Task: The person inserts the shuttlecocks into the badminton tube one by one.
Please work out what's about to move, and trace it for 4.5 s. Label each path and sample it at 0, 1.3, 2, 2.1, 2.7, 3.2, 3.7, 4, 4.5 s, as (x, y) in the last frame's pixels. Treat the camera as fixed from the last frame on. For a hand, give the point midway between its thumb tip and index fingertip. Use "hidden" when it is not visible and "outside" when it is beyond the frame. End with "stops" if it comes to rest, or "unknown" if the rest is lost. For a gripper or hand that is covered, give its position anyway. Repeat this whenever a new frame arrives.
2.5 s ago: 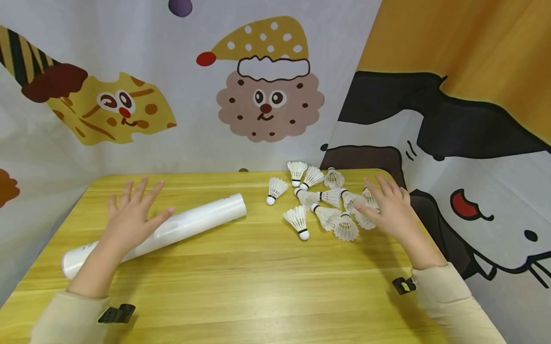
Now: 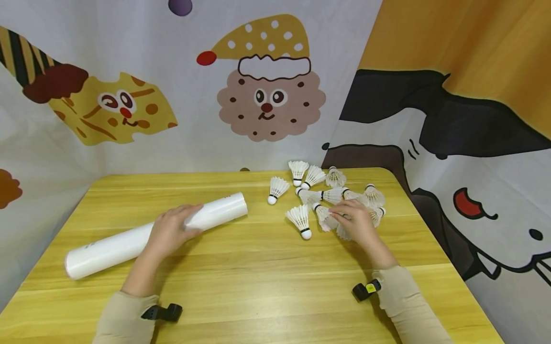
white badminton tube: (159, 235) (160, 234) (172, 229) (173, 229) (180, 227) (184, 228) (189, 228) (191, 230) (193, 231)
white feather shuttlecock: (325, 216) (329, 215) (328, 210) (328, 210) (319, 204) (305, 198) (295, 205) (292, 209) (288, 214)
left hand: (202, 218) (202, 220) (209, 219) (210, 219) (214, 220) (218, 222) (222, 224) (224, 226) (226, 228)
right hand: (333, 214) (337, 205) (338, 200) (338, 200) (330, 192) (320, 187) (307, 192) (302, 196) (294, 202)

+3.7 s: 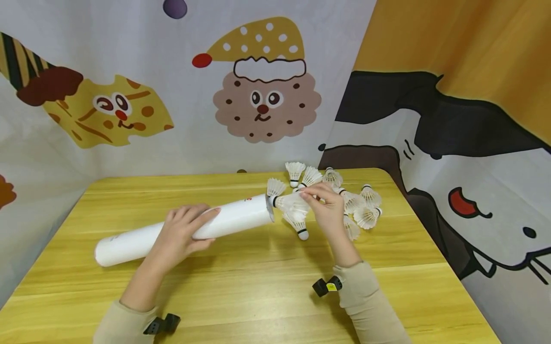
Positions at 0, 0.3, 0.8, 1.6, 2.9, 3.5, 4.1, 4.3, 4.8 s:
white feather shuttlecock: (291, 205) (289, 210) (285, 215) (280, 220) hidden hidden hidden hidden hidden
left hand: (218, 226) (220, 227) (222, 229) stops
right hand: (303, 193) (299, 197) (290, 203) (280, 209) (277, 216) (292, 202) (298, 203) (298, 207) (300, 209)

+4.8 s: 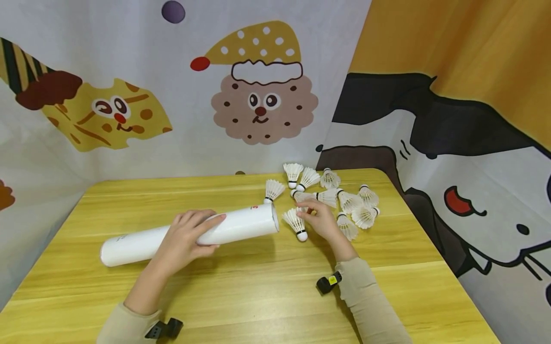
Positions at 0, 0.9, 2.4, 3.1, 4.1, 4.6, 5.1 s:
white feather shuttlecock: (295, 224) (295, 222) (288, 200) (277, 205) (276, 214) hidden hidden
right hand: (298, 210) (303, 214) (302, 203) (288, 212) (279, 223) (276, 230) (280, 228)

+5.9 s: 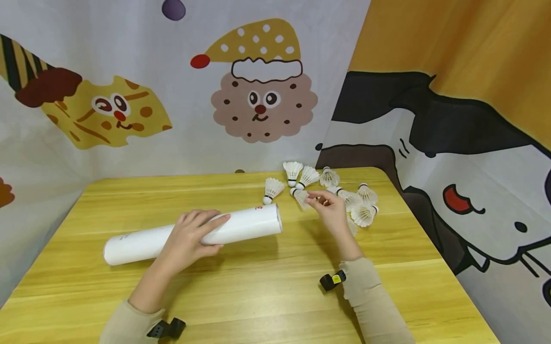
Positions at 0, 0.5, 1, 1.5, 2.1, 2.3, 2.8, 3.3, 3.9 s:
white feather shuttlecock: (301, 197) (301, 197) (302, 198) (302, 200) (304, 203) (304, 203) (307, 200) (302, 201) (297, 208)

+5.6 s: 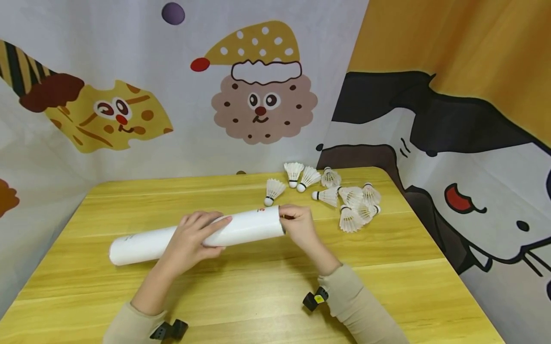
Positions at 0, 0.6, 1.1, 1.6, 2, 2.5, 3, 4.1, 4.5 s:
white feather shuttlecock: (274, 191) (274, 191) (274, 191) (274, 191) (274, 191) (273, 191) (273, 193) (285, 187) (290, 185)
right hand: (277, 217) (279, 213) (282, 205) (290, 190) (289, 186) (284, 187) (283, 190) (296, 190) (304, 191)

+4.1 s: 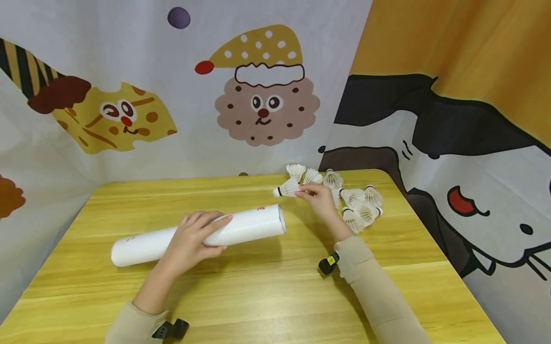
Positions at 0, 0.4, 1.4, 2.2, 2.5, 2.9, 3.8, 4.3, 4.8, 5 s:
white feather shuttlecock: (288, 188) (293, 186) (296, 208) (286, 217) (283, 218) hidden hidden hidden hidden hidden
right hand: (298, 192) (306, 192) (313, 218) (295, 230) (287, 231) (284, 229) (283, 225) (301, 208) (324, 197) (329, 197)

